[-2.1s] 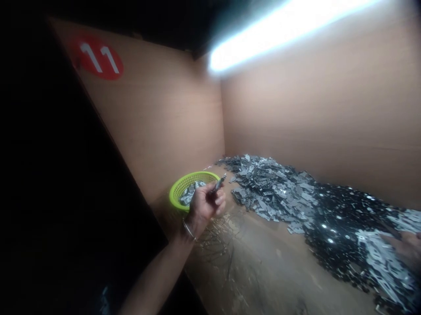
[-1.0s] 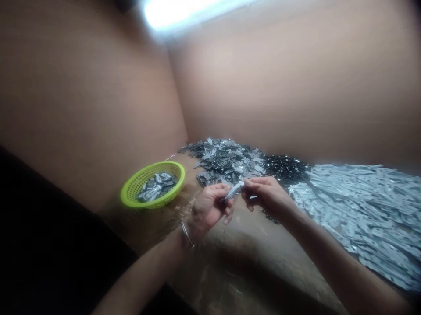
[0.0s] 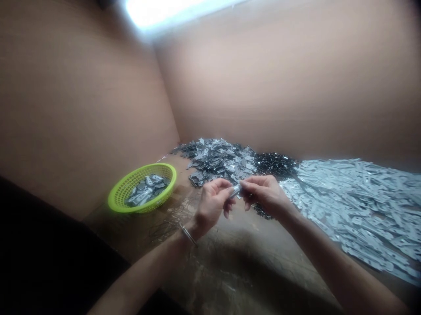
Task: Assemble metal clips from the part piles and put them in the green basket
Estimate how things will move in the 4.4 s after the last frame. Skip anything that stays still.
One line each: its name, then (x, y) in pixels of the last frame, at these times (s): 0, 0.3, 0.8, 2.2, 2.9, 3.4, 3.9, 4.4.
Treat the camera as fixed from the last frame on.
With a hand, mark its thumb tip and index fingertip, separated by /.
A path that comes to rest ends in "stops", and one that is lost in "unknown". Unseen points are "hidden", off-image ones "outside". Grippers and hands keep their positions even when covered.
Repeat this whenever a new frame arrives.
small metal clip: (236, 190) (239, 191) (240, 193) (247, 205) (247, 206) (238, 202) (237, 204) (239, 208)
dark metal pliers: hidden hidden hidden hidden hidden hidden (307, 177) (288, 219)
left hand: (233, 188)/(235, 189) (239, 191)/(240, 192) (243, 195)/(241, 203) (246, 208)/(241, 213) (250, 207)/(244, 212) (239, 202)/(236, 206) (237, 204)/(233, 208) (239, 208)/(237, 212)
right hand: (242, 180)/(241, 191) (245, 184)/(243, 191) (245, 189)/(245, 198) (259, 200)/(257, 207) (299, 183)/(300, 181) (298, 182)/(303, 184) (302, 179)/(304, 184) (298, 217)/(287, 220)

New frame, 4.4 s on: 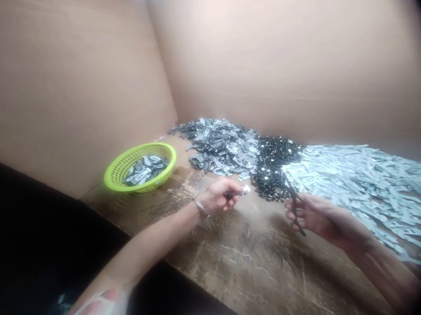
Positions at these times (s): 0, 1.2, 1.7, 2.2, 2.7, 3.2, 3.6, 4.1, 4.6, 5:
small metal clip: (243, 190) (248, 206) (244, 207) (241, 205) (223, 184) (171, 148) hidden hidden hidden hidden
dark metal pliers: (293, 201) (268, 217) (264, 216) (260, 214) (274, 204) (286, 201) hidden hidden hidden hidden
small metal clip: hidden hidden hidden hidden hidden hidden hidden hidden (272, 181) (276, 196)
left hand: (243, 189)/(240, 193) (247, 207)/(243, 208) (242, 208)/(238, 209) (240, 205)/(235, 206) (224, 176)/(227, 185) (173, 151)/(173, 151) (184, 153)/(184, 151) (248, 159)/(250, 164) (264, 187)/(273, 184) (272, 192)/(269, 194)
right hand: (304, 200)/(292, 203) (283, 233)/(279, 236) (271, 231)/(285, 237) (264, 226)/(277, 231) (276, 212)/(282, 227) (285, 203)/(286, 213) (294, 165)/(304, 169) (290, 163)/(300, 169) (282, 170)/(282, 179) (284, 192)/(289, 197)

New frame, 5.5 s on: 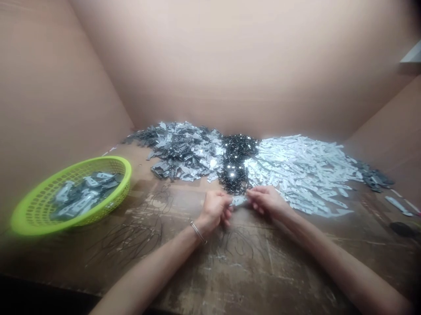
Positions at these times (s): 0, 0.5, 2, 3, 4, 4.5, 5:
small metal clip: (239, 200) (229, 193) (237, 205) (244, 214) (238, 190) stops
left hand: (234, 198)/(230, 201) (225, 193)/(221, 194) (234, 203)/(231, 205) (239, 210)/(238, 211) (240, 187)/(237, 190) stops
right hand: (248, 191)/(249, 198) (250, 189)/(250, 190) (257, 196)/(251, 196) (268, 228)/(265, 219) (242, 193)/(242, 192) (240, 194)/(241, 194) (238, 196)/(240, 195)

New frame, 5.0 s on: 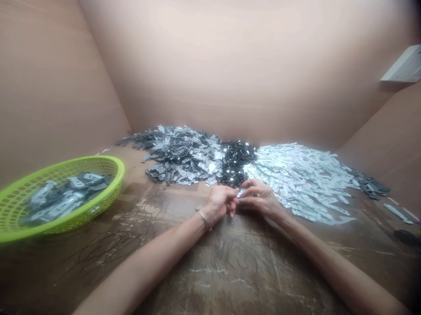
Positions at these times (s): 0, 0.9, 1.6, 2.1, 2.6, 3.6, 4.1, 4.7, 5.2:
right hand: (240, 200)/(241, 199) (268, 198)/(266, 200) (274, 197)/(271, 200) (276, 196)/(272, 199) (279, 188)/(274, 190) (253, 192)/(252, 190) (252, 196)/(251, 195) (274, 180)/(273, 181) (246, 181)/(249, 181)

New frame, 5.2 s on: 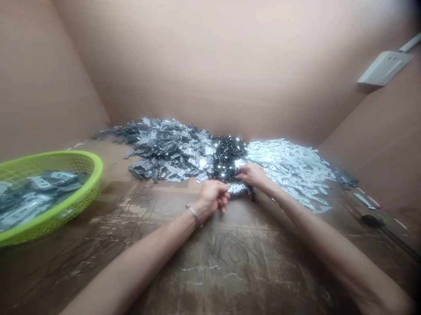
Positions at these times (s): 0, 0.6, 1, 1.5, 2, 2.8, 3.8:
flat silver metal strip: hidden (262, 174) (255, 179) (244, 186) (244, 187) (240, 186) hidden
left hand: (232, 186)/(228, 190) (232, 186)/(227, 189) (231, 186)/(227, 190) (232, 186)/(228, 192) (232, 187)/(227, 191) (231, 186)/(227, 190) (240, 194)/(235, 197)
right hand: (237, 177)/(239, 177) (264, 175)/(263, 176) (257, 178)/(256, 177) (250, 185)/(250, 183) (249, 186)/(248, 185) (246, 185)/(247, 183) (241, 192)/(239, 183)

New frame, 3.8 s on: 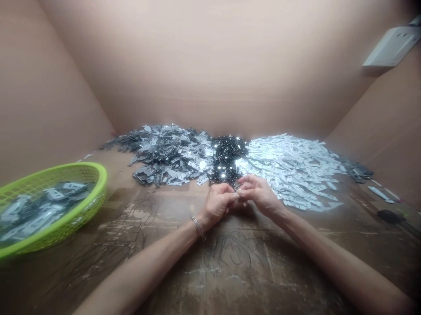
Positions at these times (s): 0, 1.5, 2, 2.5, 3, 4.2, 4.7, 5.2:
dark metal pliers: hidden hidden hidden hidden hidden (250, 172) (251, 185) (248, 189)
small metal clip: (236, 190) (223, 176) (217, 173) (238, 190) (233, 185) (225, 178) (224, 178) (226, 182)
left hand: (239, 195)/(234, 198) (222, 174)/(220, 179) (218, 170)/(219, 174) (238, 190)/(235, 193) (232, 186)/(228, 190) (223, 182)/(219, 186) (223, 181)/(220, 185) (224, 185)/(221, 187)
right hand: (240, 192)/(238, 183) (245, 177)/(243, 189) (243, 178)/(243, 190) (241, 189)/(243, 198) (249, 165)/(247, 164) (255, 174)/(253, 183) (257, 190)/(257, 194) (254, 200)/(257, 199)

